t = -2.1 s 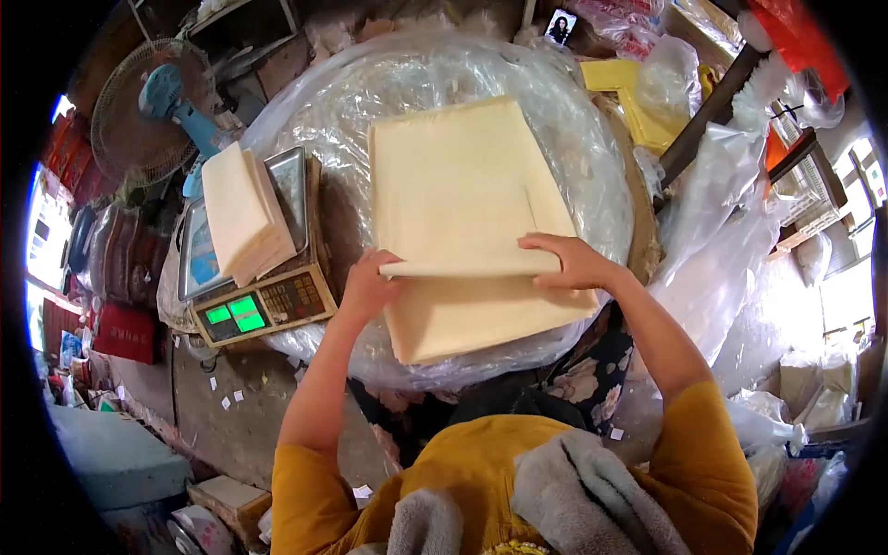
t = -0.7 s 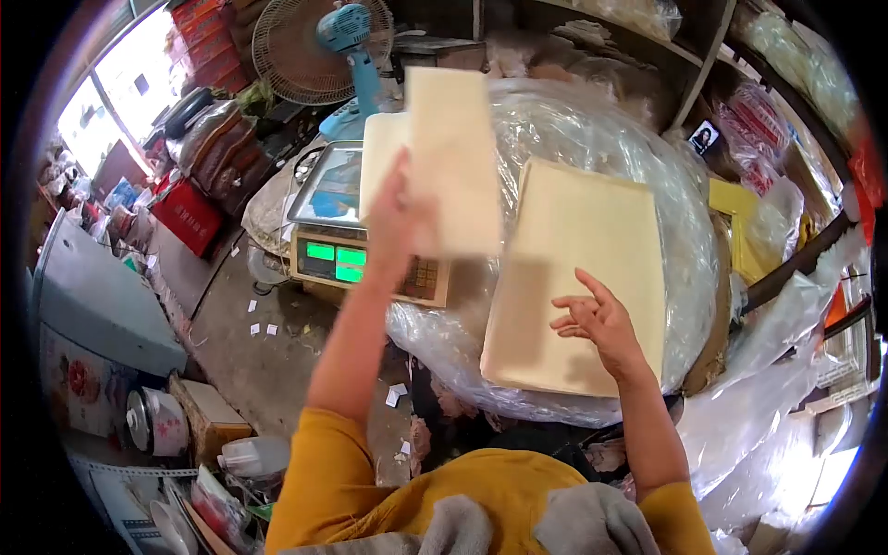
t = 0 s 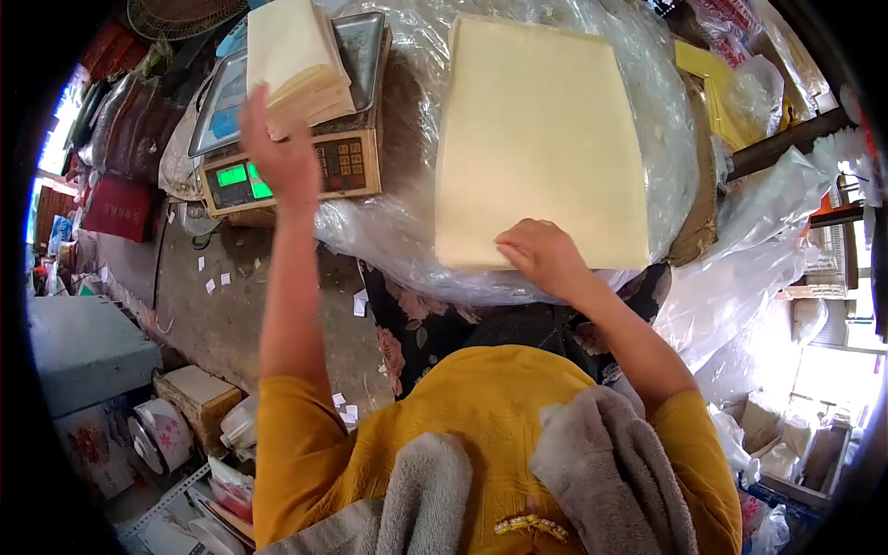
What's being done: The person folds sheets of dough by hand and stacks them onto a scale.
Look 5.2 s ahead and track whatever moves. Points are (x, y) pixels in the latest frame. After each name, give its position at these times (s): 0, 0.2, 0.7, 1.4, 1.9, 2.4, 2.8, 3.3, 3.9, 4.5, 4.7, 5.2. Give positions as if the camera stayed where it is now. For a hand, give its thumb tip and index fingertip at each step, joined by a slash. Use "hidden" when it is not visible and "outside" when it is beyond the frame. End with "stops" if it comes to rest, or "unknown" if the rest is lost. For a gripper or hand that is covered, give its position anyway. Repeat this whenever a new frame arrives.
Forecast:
pale dough sheet: (538, 142) (538, 142) (538, 142) (538, 142) (552, 138) (658, 4) (592, 126) (571, 195) (539, 132) (533, 152) (539, 180) (537, 152)
left hand: (298, 115)/(269, 89) (388, 209)/(377, 180) (425, 236)/(420, 215) (442, 244)/(427, 205) (475, 195)/(481, 141) (534, 173)/(516, 136) (504, 182)/(522, 155) (449, 191)/(455, 173) (512, 203)/(503, 159) (448, 152)/(392, 111) (474, 228)/(492, 194) (495, 202)/(510, 163)
right hand: (505, 249)/(504, 241) (469, 257)/(479, 254) (460, 250)/(462, 249) (453, 258)/(461, 244) (527, 219)/(535, 162) (748, 5)/outside (590, 232)/(572, 198) (687, 228)/(684, 212) (609, 162)/(624, 131) (599, 190)/(581, 149) (594, 239)/(589, 218) (587, 192)/(611, 151)

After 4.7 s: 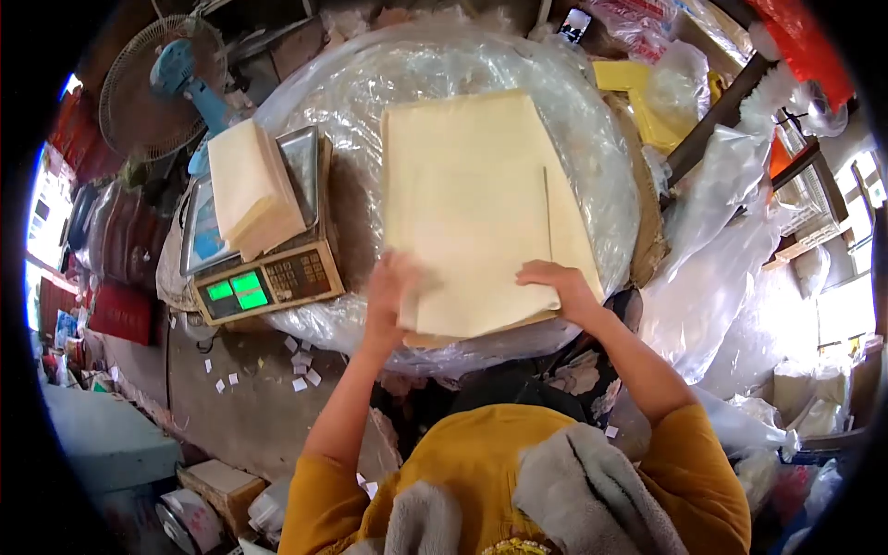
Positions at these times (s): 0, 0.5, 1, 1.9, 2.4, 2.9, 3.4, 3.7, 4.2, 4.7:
pale dough sheet: (479, 250) (475, 223) (473, 209) (257, 143) (244, 171) stops
pale dough sheet: hidden hidden hidden (473, 210) (473, 210) (473, 210) (473, 210) (473, 210) (481, 206) (512, 60)
left hand: (424, 309)/(431, 277) (443, 280)/(446, 243) (437, 205)/(412, 181) (249, 196)/(213, 164) (317, 267)/(295, 247) (404, 326)/(387, 295) (406, 330)/(391, 292) (404, 333)/(391, 291) (448, 262)/(434, 216) (474, 262)/(455, 229)
right hand: (536, 291)/(526, 274) (521, 250)/(536, 204) (532, 203)/(548, 214) (494, 292)/(490, 259) (448, 329)/(448, 319) (435, 332)/(434, 325) (419, 335)/(427, 316) (413, 326)/(424, 312) (457, 304)/(468, 250) (580, 82)/(565, 47)

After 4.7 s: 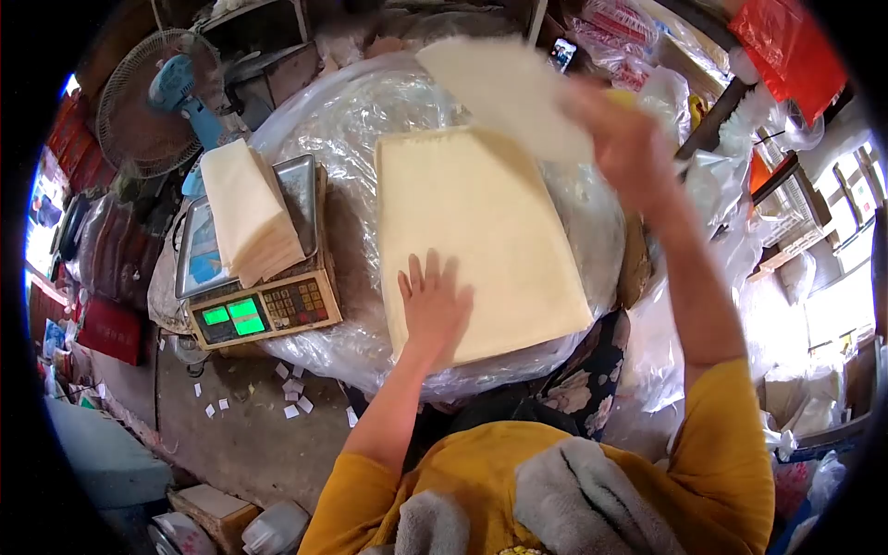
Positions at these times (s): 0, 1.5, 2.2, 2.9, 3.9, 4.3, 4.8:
pale dough sheet: (506, 97) (468, 228) (452, 248) (465, 247) (472, 242) (331, 192) (241, 191)
left hand: (468, 290)/(449, 259) (449, 297)/(434, 261) (400, 280)/(352, 248) (441, 301)/(438, 270) (452, 256)/(430, 236) (325, 256)/(277, 208) (264, 252)/(232, 222)
right hand: (572, 122)/(560, 89) (534, 229)/(546, 203) (510, 286)/(481, 270) (510, 280)/(521, 226) (526, 236)/(542, 220) (415, 261)/(421, 222) (491, 335)/(454, 314)

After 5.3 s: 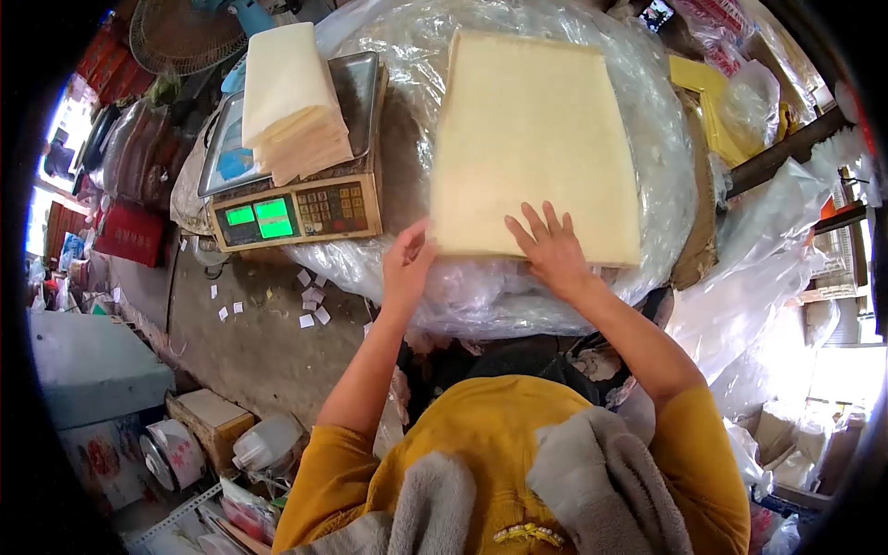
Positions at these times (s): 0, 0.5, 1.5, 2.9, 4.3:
pale dough sheet: (533, 146) (533, 146) (606, 143) (698, 168) (614, 148)
left hand: (434, 242)/(428, 220) (452, 269)/(434, 229) (462, 250)/(474, 221) (471, 199)/(466, 166) (472, 211)/(480, 190)
right hand: (535, 250)/(511, 220) (489, 264)/(486, 256) (531, 197)/(534, 177) (586, 255)/(571, 222) (548, 208)/(547, 170)

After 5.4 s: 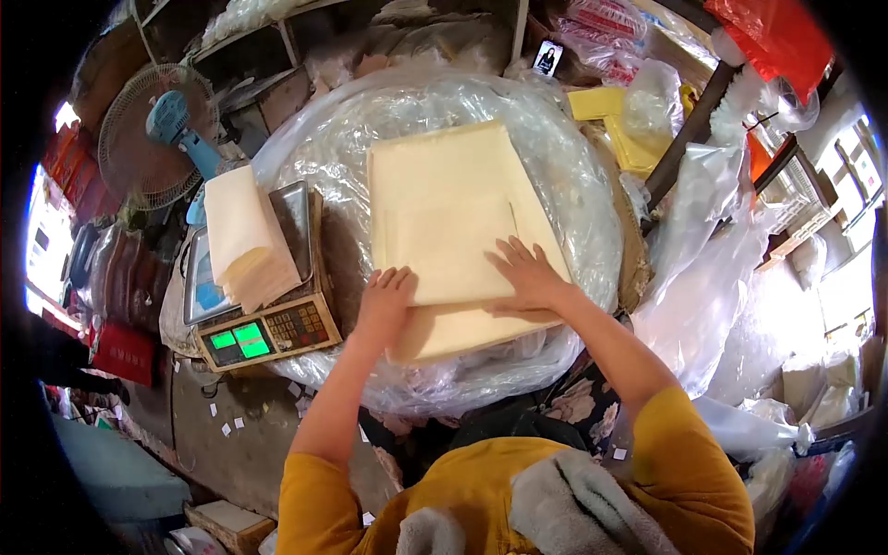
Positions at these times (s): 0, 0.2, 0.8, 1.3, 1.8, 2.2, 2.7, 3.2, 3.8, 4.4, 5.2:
pale dough sheet: (451, 253) (455, 252) (456, 251) (436, 261) (213, 180) (231, 217) (242, 224) (241, 232) stops
left hand: (412, 306)/(413, 278) (393, 286)/(386, 276) (435, 259)/(413, 240) (421, 287)/(388, 267) (218, 226)/(191, 198) (223, 253)/(217, 226) (195, 197)/(220, 196) (205, 230)/(229, 216) (265, 278)/(254, 250) (371, 310)/(349, 277) (409, 362)/(380, 328)
right hand: (495, 301)/(489, 248) (521, 297)/(515, 267) (492, 238)/(496, 210) (464, 295)/(474, 271) (475, 330)/(470, 300) (463, 322)/(462, 293) (236, 177)/(256, 181) (247, 194)/(248, 203) (238, 361)/(240, 362) outside (427, 352)/(430, 349)

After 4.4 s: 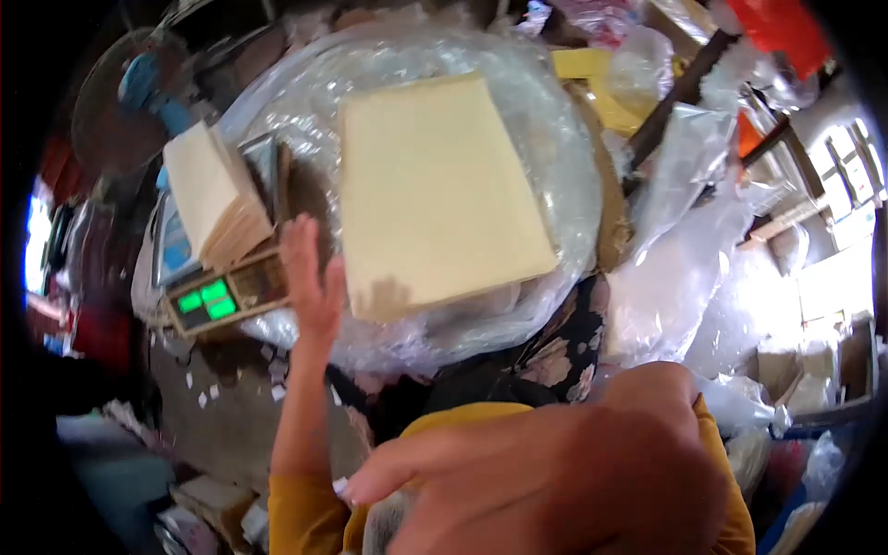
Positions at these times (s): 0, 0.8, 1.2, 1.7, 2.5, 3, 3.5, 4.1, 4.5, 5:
pale dough sheet: (437, 194) (437, 194) (433, 192) (411, 50) (462, 262) (427, 197) (424, 192) (433, 234) (431, 210) (430, 223)
left hand: (335, 258)/(311, 222) (376, 316)/(347, 280) (405, 282)/(397, 247) (436, 267)/(409, 232) (354, 274)/(358, 267) (408, 254)/(388, 224) (375, 258)/(371, 242) (380, 283)/(363, 242) (415, 263)/(396, 220) (375, 250)/(369, 236)
right hand: outside (395, 304)/(398, 302) (417, 253)/(418, 225) (463, 75)/(466, 61) (584, 242)/(571, 216) (495, 170)/(504, 154) (465, 216)/(464, 189) (496, 272)/(481, 257) (486, 230)/(496, 205) (499, 258)/(488, 217)

